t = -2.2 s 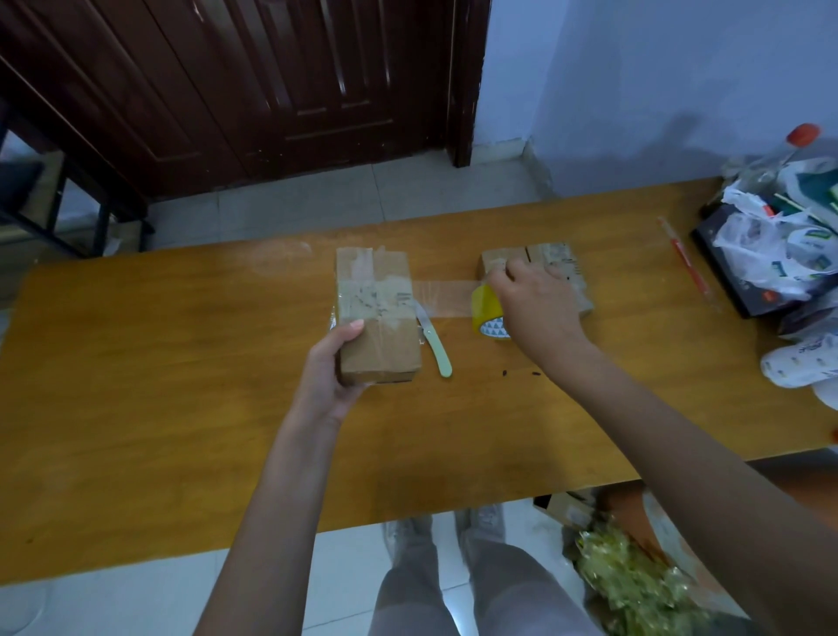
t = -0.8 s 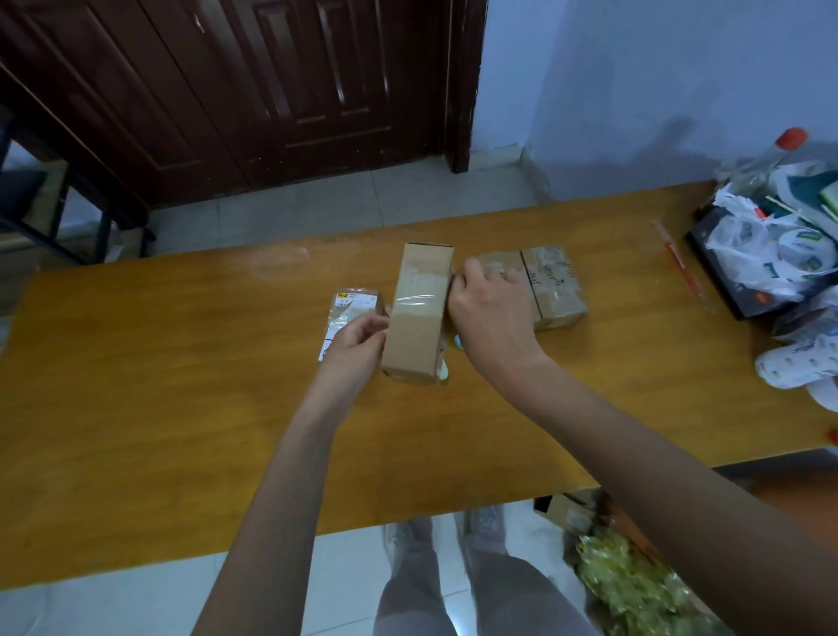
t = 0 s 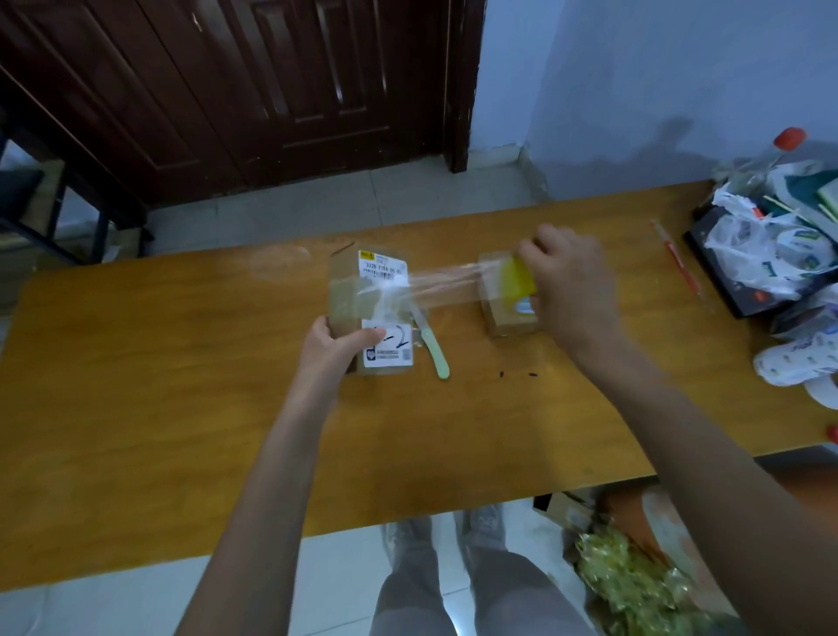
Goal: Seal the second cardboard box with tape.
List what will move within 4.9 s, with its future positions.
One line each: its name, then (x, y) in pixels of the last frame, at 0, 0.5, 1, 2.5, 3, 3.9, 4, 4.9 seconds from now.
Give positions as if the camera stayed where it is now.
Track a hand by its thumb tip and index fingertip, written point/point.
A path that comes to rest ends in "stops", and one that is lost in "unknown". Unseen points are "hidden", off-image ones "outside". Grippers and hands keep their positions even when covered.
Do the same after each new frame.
cardboard box with white 4-2 label: (372, 308) (372, 310) (373, 295) (412, 319) (367, 322) (407, 397) (410, 396) (413, 401)
yellow tape roll: (520, 285) (491, 307) (472, 298) (459, 283) (479, 316) (504, 377) (507, 374) (511, 368)
left hand: (395, 333)/(378, 320) (370, 334)/(374, 324) (356, 325)/(385, 300) (418, 337)/(409, 322) (358, 342)/(371, 323) (405, 415)/(406, 398) (407, 413)/(402, 399) (419, 349)/(416, 358)
right hand: (546, 293)/(524, 271) (540, 305)/(510, 289) (513, 293)/(486, 274) (500, 296)/(494, 270) (533, 306)/(509, 287) (546, 383)/(525, 370) (543, 381)/(523, 365) (544, 387)/(530, 364)

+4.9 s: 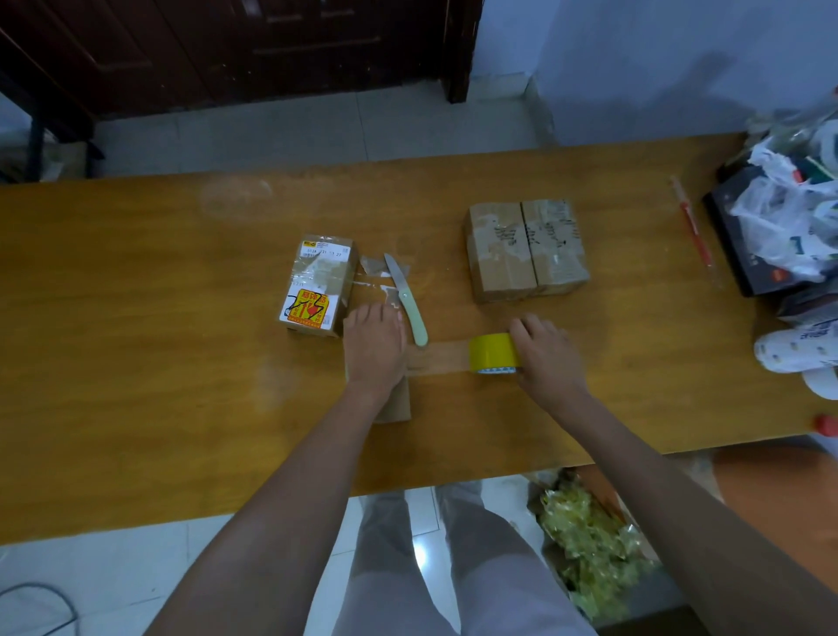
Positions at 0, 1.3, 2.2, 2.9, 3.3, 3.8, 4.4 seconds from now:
cardboard box with white 4-2 label: (385, 371) (364, 376) (361, 377) stops
knife with pale green handle: (407, 299) (404, 272) (408, 379) (403, 389) (402, 386) (413, 379) (409, 285)
left hand: (395, 313)/(390, 323) (372, 319)/(367, 328) (376, 321)/(368, 329) (373, 322)/(369, 331) (373, 321)/(368, 331) (359, 318)/(359, 329) (358, 319)/(359, 330)
right hand: (530, 363)/(518, 337) (412, 283)/(423, 278) (406, 394)/(411, 401) (398, 406)/(407, 418) (397, 404)/(405, 418) (411, 391)/(411, 405) (412, 299)/(421, 301)

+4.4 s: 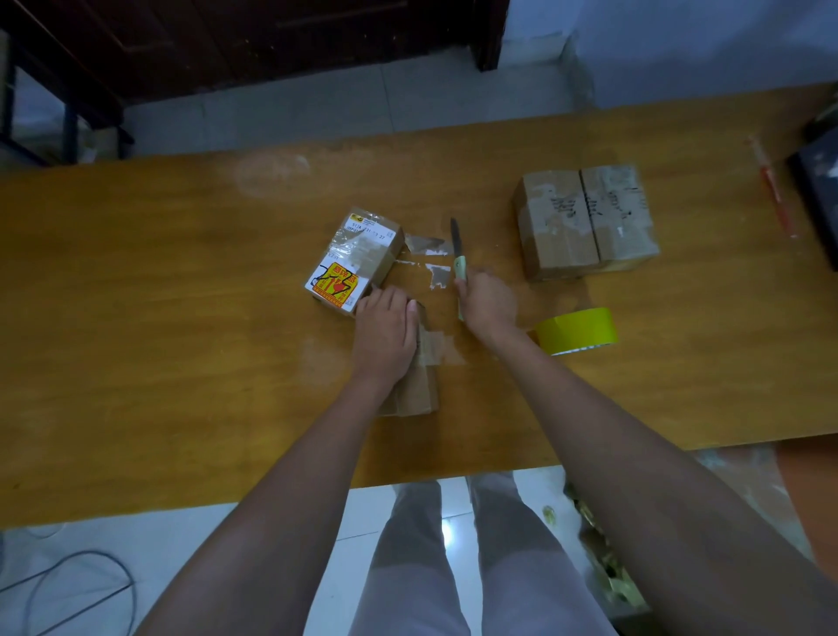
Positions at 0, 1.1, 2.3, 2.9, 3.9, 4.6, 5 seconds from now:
cardboard box with white 4-2 label: (406, 361) (434, 358) (452, 310) (452, 308) (455, 308) (488, 312) (494, 314)
knife with pale green handle: (460, 262) (502, 264) stops
left hand: (408, 299)/(407, 311) (407, 292)/(417, 292) (441, 288)/(430, 279) (395, 281)/(415, 277) (397, 291)/(437, 293) (461, 269)/(463, 280) (479, 295)/(473, 289)
right hand: (460, 278)/(468, 280) (436, 330)/(433, 333) (441, 294)/(461, 274) (493, 269)/(458, 294) (501, 287)/(479, 307) (468, 291)/(485, 281) (500, 271)/(489, 294)

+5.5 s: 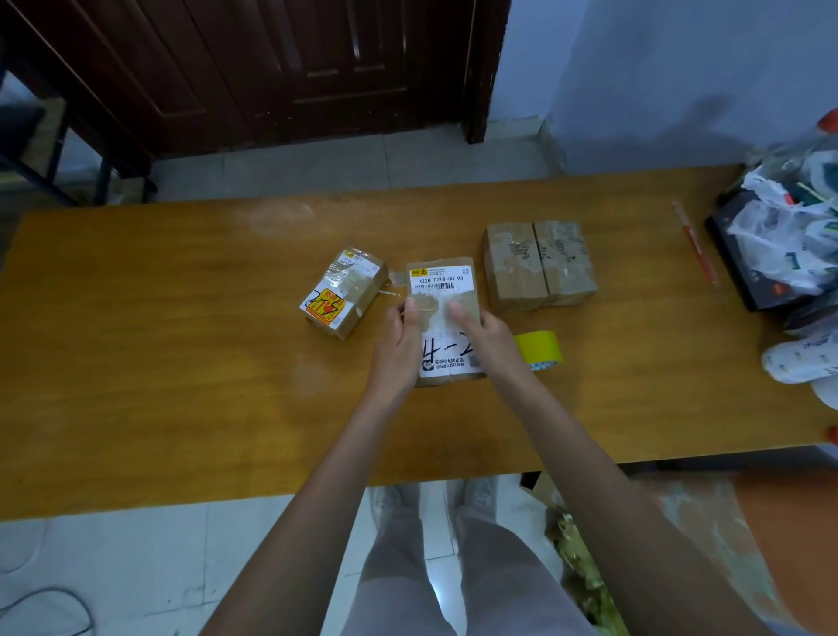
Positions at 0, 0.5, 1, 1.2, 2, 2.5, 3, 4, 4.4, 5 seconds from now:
cardboard box with white 4-2 label: (445, 321) (443, 331) (444, 329) (443, 334) (446, 329) (438, 344) (409, 349) (399, 354) stops
left hand: (417, 296)/(421, 304) (416, 303)/(421, 321) (431, 300)/(450, 315) (422, 308)/(444, 335) (429, 304)/(438, 338) (414, 314)/(419, 354) (388, 323)/(385, 344) (354, 360)/(354, 357) (334, 339)/(336, 344) (366, 297)/(345, 257)
right hand: (448, 302)/(441, 317) (450, 315)/(450, 332) (452, 306)/(447, 323) (452, 312)/(464, 339) (448, 307)/(463, 337) (461, 316)/(453, 359) (415, 332)/(423, 338) (381, 355)/(433, 323) (368, 367)/(423, 325) (361, 364)/(404, 309)

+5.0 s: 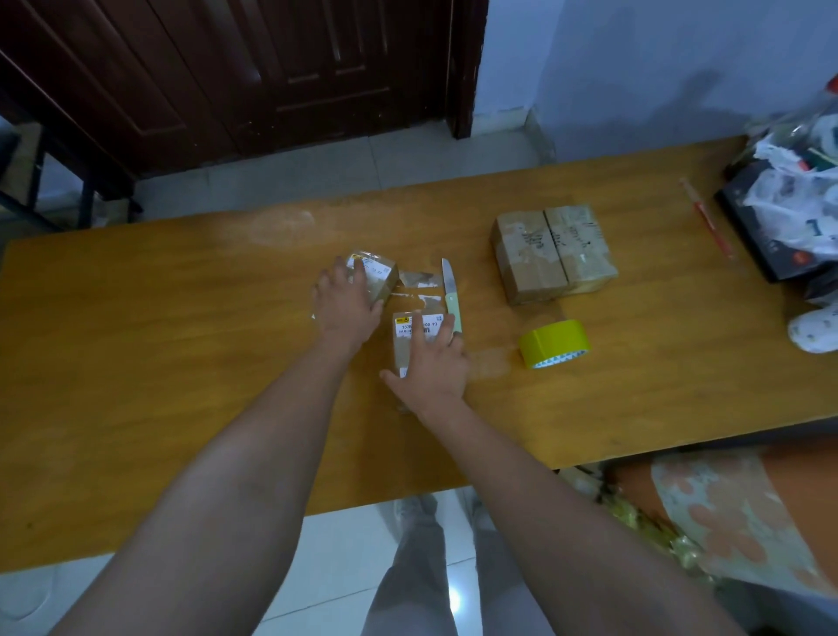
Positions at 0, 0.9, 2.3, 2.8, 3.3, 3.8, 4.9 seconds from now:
cardboard box with white 4-2 label: (420, 358) (421, 340) (55, 382) outside (9, 255) (58, 252) (58, 259)
cardboard box with yellow-red sticker: (359, 291) (335, 302) outside outside outside (41, 273) (5, 270)
left hand: (380, 301)/(354, 261) (359, 293)/(339, 260) outside outside outside (19, 248)/outside outside
right hand: (382, 370)/(421, 310) (389, 340)/(420, 288) outside/(33, 293) outside outside (17, 252)/(53, 208) (15, 214)/(40, 187)

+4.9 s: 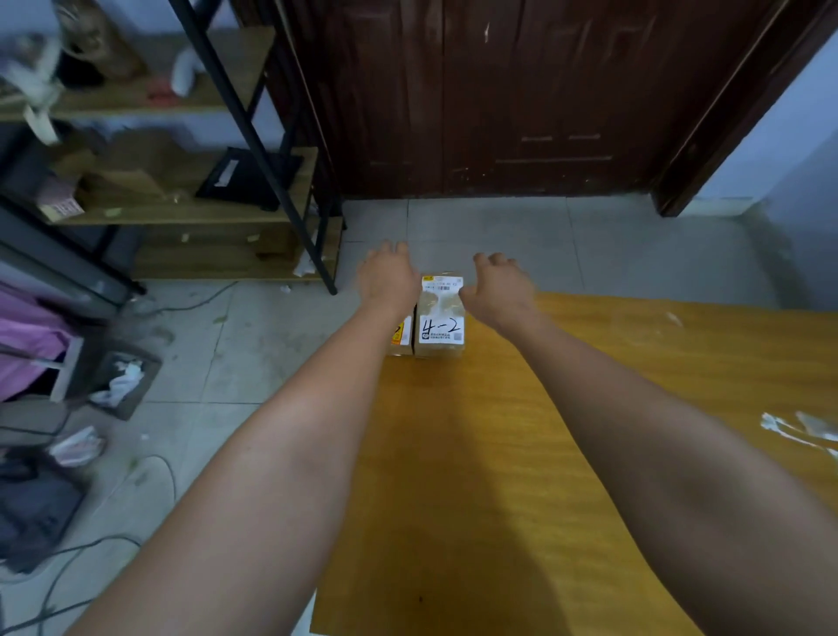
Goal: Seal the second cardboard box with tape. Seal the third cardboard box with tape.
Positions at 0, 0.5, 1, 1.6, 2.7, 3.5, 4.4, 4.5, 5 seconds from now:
left hand: (411, 266)/(400, 255) (531, 290)/(508, 270) (813, 430)/(765, 383) outside outside outside (829, 587)/(789, 559) (817, 582)/(781, 558) (830, 553)/(797, 536)
right hand: (470, 285)/(484, 260) (609, 311)/(629, 280) outside outside outside outside outside outside outside

